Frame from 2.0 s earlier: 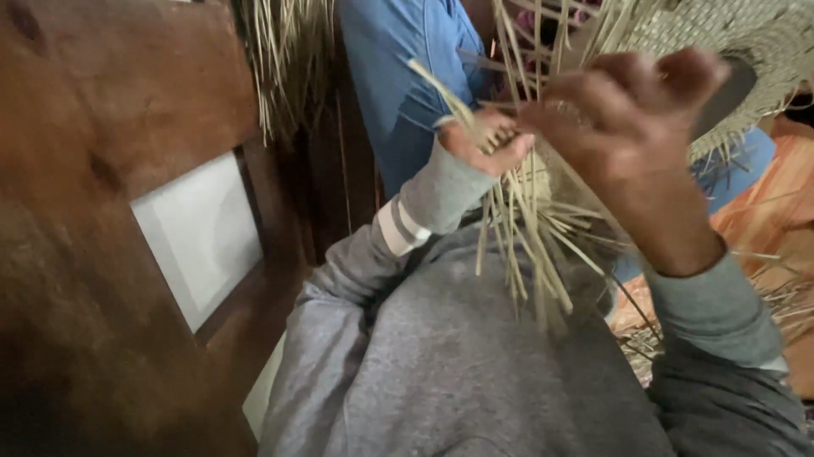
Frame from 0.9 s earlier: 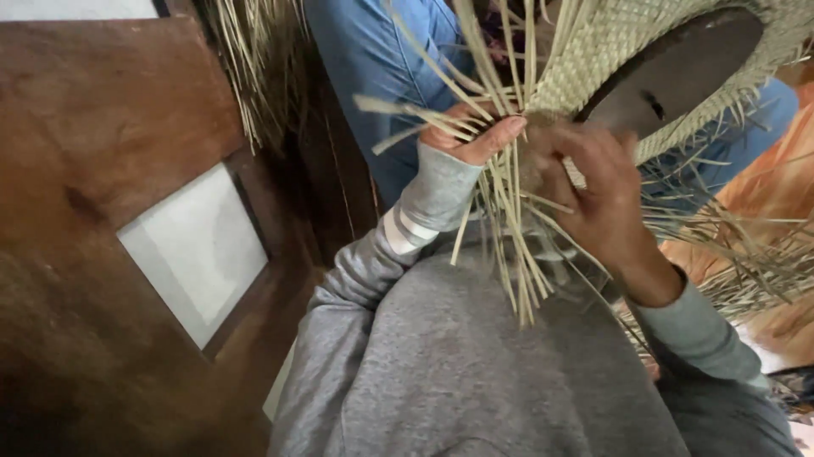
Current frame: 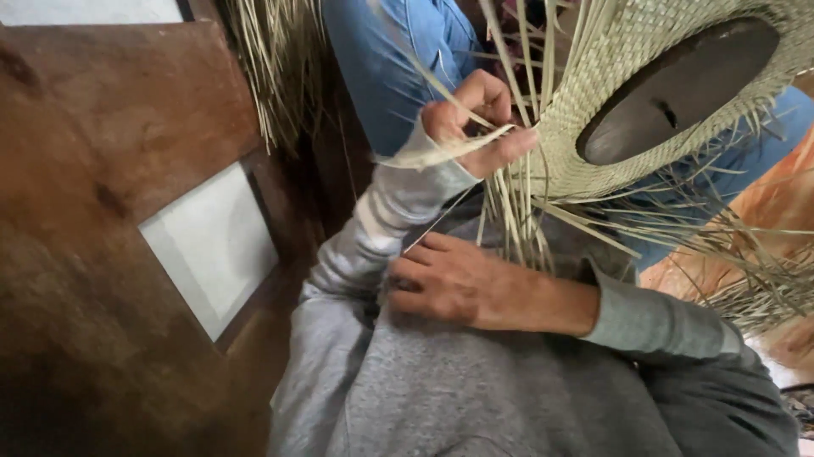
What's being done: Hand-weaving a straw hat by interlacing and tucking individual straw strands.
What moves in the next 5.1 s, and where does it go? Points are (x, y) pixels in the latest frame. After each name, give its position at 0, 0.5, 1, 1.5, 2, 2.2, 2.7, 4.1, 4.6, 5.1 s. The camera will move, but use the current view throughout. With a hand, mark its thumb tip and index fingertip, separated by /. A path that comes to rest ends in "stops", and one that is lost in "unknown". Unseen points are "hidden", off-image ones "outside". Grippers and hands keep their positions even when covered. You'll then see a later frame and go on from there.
woven straw hat on wooden form: (672, 89) (627, 74) (617, 78) (628, 76) (636, 46) (632, 44) (636, 59) (653, 47) (679, 34) (682, 32)
left hand: (524, 139)/(505, 116) (466, 144)/(462, 138) (457, 150)/(461, 144) (469, 141)/(460, 127) (470, 131)/(479, 118) (469, 138)/(468, 129) (465, 139)/(467, 130) (478, 130)/(482, 107) (487, 127)/(492, 100) (498, 123)/(490, 105)
right hand: (417, 306)/(399, 293) (570, 145)/(574, 128) (472, 154)/(470, 132) (489, 144)/(478, 129) (482, 148)/(451, 127) (459, 128)/(456, 108) (476, 143)/(462, 130) (480, 121)/(470, 111) (540, 79)/(545, 74) (518, 74)/(496, 90)

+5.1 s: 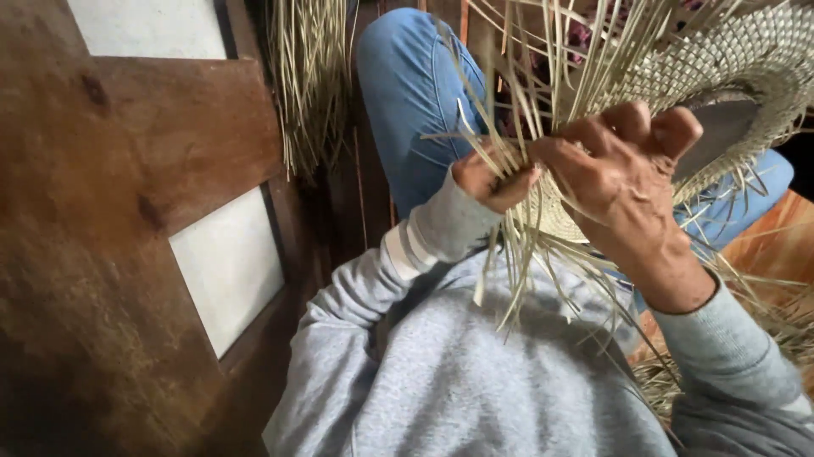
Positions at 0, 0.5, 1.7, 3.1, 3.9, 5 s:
woven straw hat on wooden form: (706, 117) (692, 132) (693, 155) (679, 152) (668, 154) (678, 141)
left hand: (536, 176)/(530, 160) (539, 174)/(542, 160) (564, 172)/(562, 158) (555, 189)/(555, 186) (499, 197)/(490, 188) (456, 190)/(463, 140)
right hand: (560, 137)/(541, 149) (567, 160)/(548, 167) (542, 241)/(532, 235) (534, 258)/(543, 238) (553, 251)/(498, 256) (618, 269)/(605, 252)

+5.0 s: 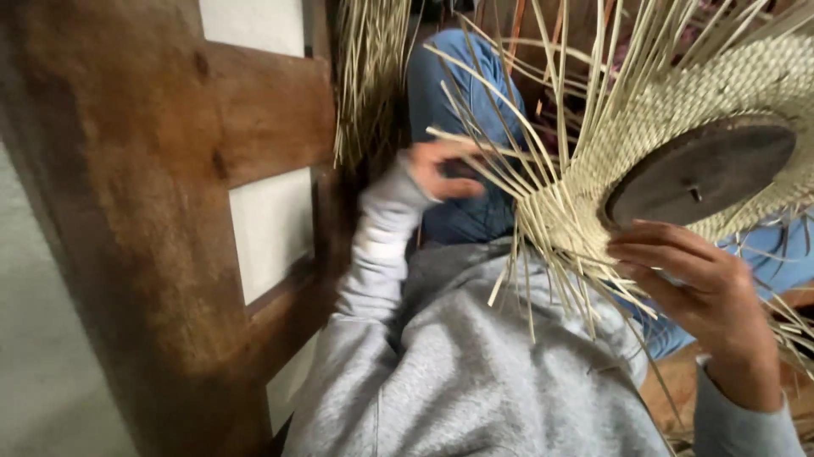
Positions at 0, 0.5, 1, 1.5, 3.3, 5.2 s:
woven straw hat on wooden form: (693, 163) (708, 153) (695, 156) stops
single straw strand: hidden hidden hidden (410, 150) outside (547, 252)
left hand: (483, 190)/(495, 149) outside outside (453, 275)/(445, 276) outside (439, 233)/(442, 235)
right hand: (628, 275)/(615, 256) (680, 255)/(671, 231) (679, 253)/(671, 228) (586, 328)/(557, 269) unknown

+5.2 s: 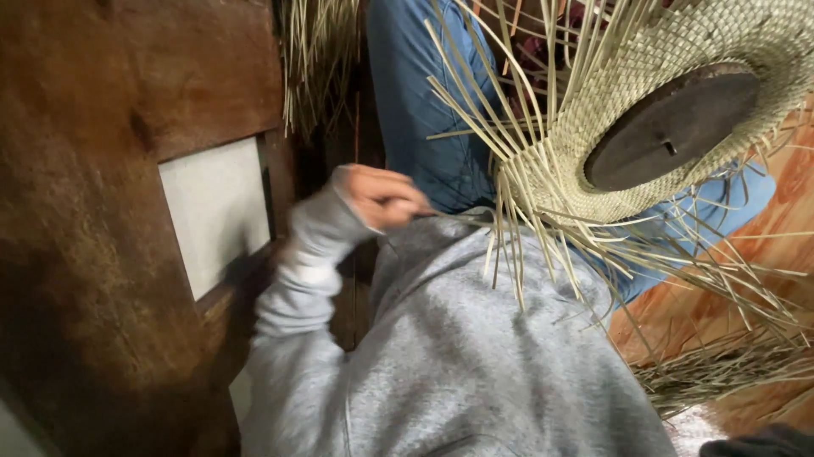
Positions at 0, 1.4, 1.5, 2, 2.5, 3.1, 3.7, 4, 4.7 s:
woven straw hat on wooden form: (668, 121) (668, 121) (668, 121) (679, 117) (688, 114) (687, 106) (697, 116) (695, 121) (694, 112)
single straw strand: (541, 226) (579, 188) (658, 98) (679, 114) (696, 117) hidden hidden hidden hidden
left hand: (417, 208)/(421, 210) (465, 204)/(474, 195) (470, 195)/(479, 181) (434, 176)/(434, 163) (510, 166)/(504, 152) (508, 162)/(506, 151) (517, 170)/(516, 161) stops

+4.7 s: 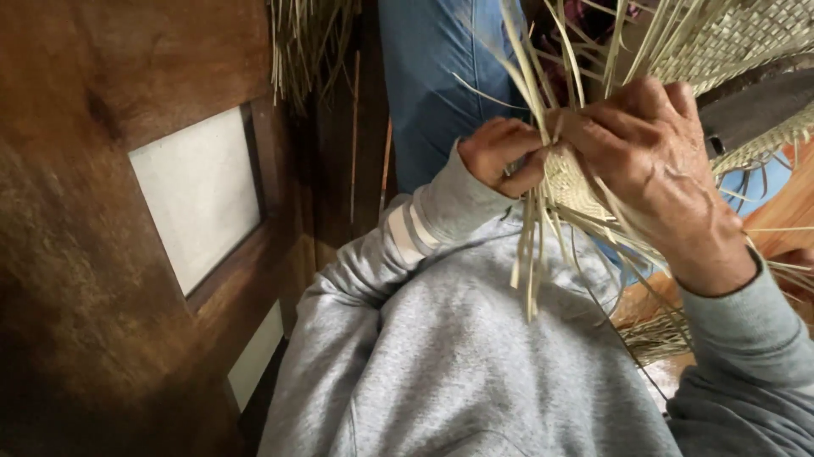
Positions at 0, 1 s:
woven straw hat on wooden form: (738, 95) (761, 92)
right hand: (560, 147)/(555, 132) (570, 115)/(570, 123)

